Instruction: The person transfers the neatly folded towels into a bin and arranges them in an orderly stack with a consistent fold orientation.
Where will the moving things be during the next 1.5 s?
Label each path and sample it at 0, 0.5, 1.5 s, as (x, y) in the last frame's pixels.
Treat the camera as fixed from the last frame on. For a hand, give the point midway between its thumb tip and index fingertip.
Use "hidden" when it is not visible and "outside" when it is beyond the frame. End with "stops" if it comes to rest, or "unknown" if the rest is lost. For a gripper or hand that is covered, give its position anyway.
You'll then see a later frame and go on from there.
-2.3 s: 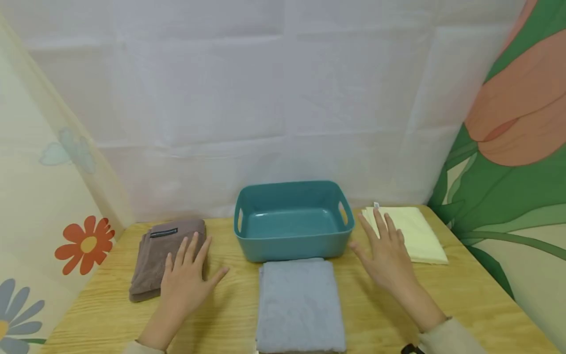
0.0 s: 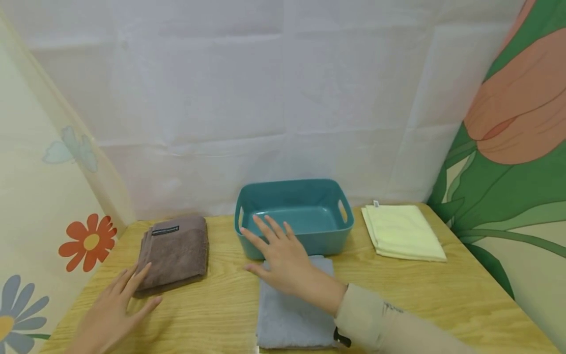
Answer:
left hand: (157, 283) (152, 275) (138, 266)
right hand: (244, 249) (215, 249) (190, 235)

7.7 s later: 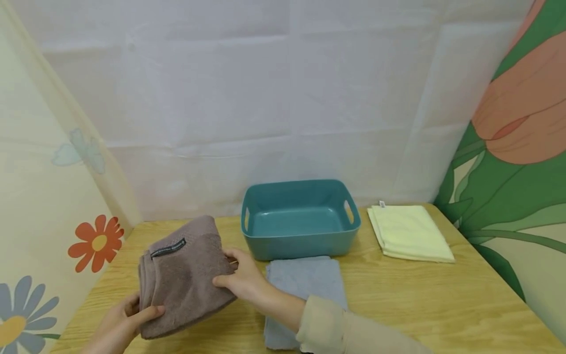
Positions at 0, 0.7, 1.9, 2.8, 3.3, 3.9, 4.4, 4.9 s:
folded brown towel: (186, 276) (198, 286) (237, 289) (268, 288) (274, 288) (284, 284) (291, 276) (297, 262)
left hand: (162, 301) (173, 306) (209, 306) (239, 305) (246, 305) (256, 298) (265, 290) (272, 278)
right hand: (219, 268) (235, 279) (270, 291) (302, 291) (310, 294) (321, 291) (329, 284) (336, 273)

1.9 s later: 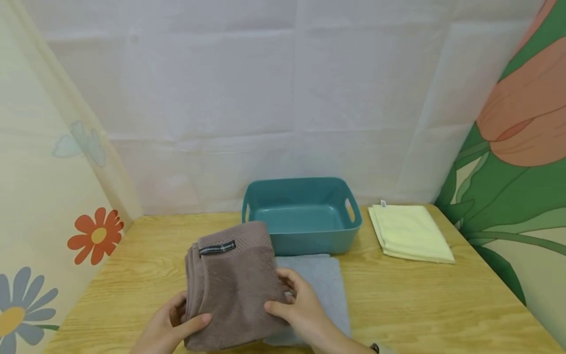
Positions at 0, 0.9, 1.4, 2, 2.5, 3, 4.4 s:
folded brown towel: (236, 286) (268, 285) (274, 286) (284, 281) (292, 274) (297, 260) (298, 224)
left hand: (209, 302) (238, 302) (245, 301) (256, 295) (265, 287) (272, 275) (275, 239)
right hand: (270, 289) (302, 289) (309, 292) (321, 289) (329, 283) (336, 272) (336, 233)

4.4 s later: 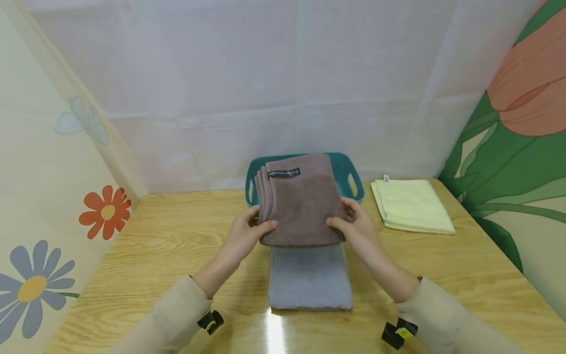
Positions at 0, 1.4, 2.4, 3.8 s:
folded brown towel: (301, 201) (297, 171) (300, 172) (304, 190)
left hand: (279, 216) (280, 180) (285, 182) (286, 181)
right hand: (338, 209) (330, 173) (332, 175) (329, 179)

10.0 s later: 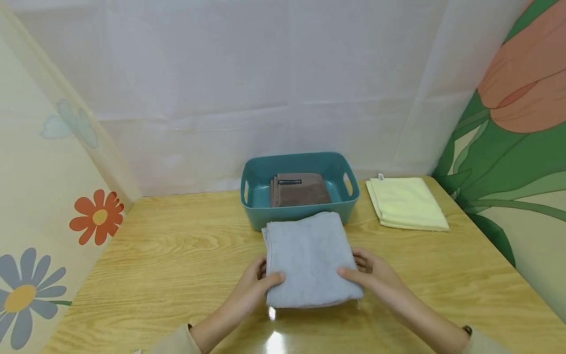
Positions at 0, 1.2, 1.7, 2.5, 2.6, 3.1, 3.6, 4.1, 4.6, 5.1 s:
folded light blue towel: (310, 261) (310, 239) (305, 224) (302, 202) (302, 199) (300, 188) (298, 179) (297, 170) (302, 163) (303, 162)
left hand: (286, 268) (282, 248) (277, 232) (275, 212) (275, 210) (274, 198) (273, 189) (275, 179) (280, 169) (281, 168)
right hand: (345, 262) (346, 236) (344, 222) (342, 201) (341, 199) (339, 187) (336, 180) (335, 170) (338, 164) (338, 163)

